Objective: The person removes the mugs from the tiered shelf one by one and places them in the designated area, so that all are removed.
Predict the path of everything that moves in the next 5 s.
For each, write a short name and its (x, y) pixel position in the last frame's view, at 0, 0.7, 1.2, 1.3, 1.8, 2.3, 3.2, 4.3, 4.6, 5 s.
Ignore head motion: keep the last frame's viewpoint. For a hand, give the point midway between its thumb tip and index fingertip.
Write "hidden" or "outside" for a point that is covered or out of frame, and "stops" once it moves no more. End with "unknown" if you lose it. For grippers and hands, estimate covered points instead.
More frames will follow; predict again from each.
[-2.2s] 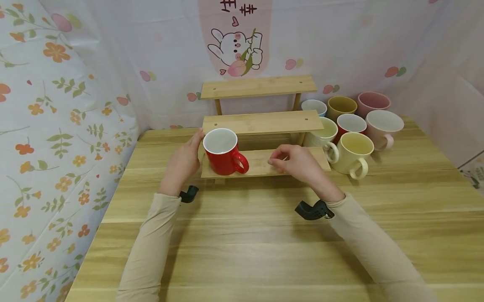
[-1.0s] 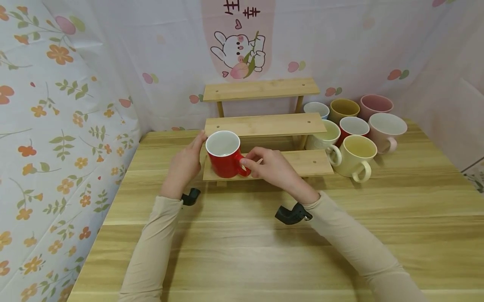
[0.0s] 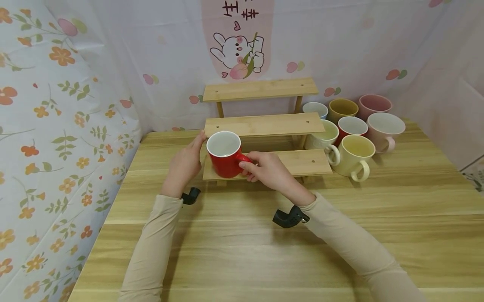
large red mug with white interior: (225, 154) (233, 157) (239, 158) (240, 158) (252, 156) (263, 155) (285, 152) (319, 146) (324, 148) (332, 149)
right hand: (243, 168) (253, 168) (260, 170) (261, 169) (273, 167) (284, 164) (305, 162) (343, 157) (348, 159) (358, 160)

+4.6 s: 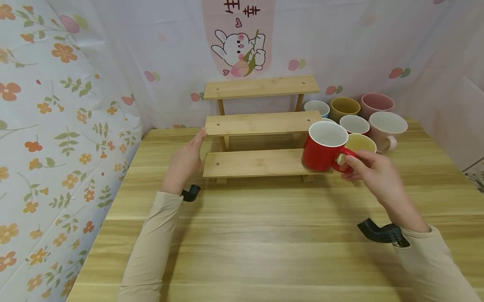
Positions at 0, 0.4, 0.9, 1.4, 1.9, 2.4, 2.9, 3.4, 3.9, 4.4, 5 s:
large red mug with white interior: (324, 147) (333, 147) (345, 148) (358, 148) (374, 146) (395, 148) (416, 151) (429, 154) (424, 157) (414, 160) (401, 165)
right hand: (349, 158) (359, 159) (370, 161) (383, 160) (402, 160) (423, 161) (448, 166) (460, 168) (452, 169) (437, 172) (425, 177)

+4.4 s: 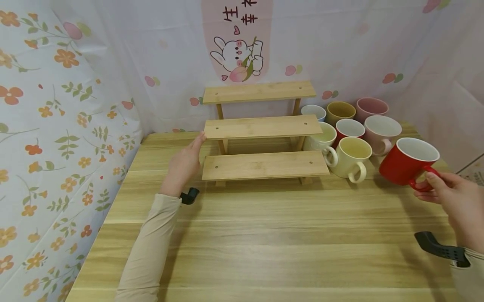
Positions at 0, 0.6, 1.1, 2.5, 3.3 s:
large red mug with white interior: (408, 162) (396, 166) (389, 168) (384, 168) (384, 169)
right hand: (430, 173) (419, 178) (408, 181) (398, 185) (403, 184)

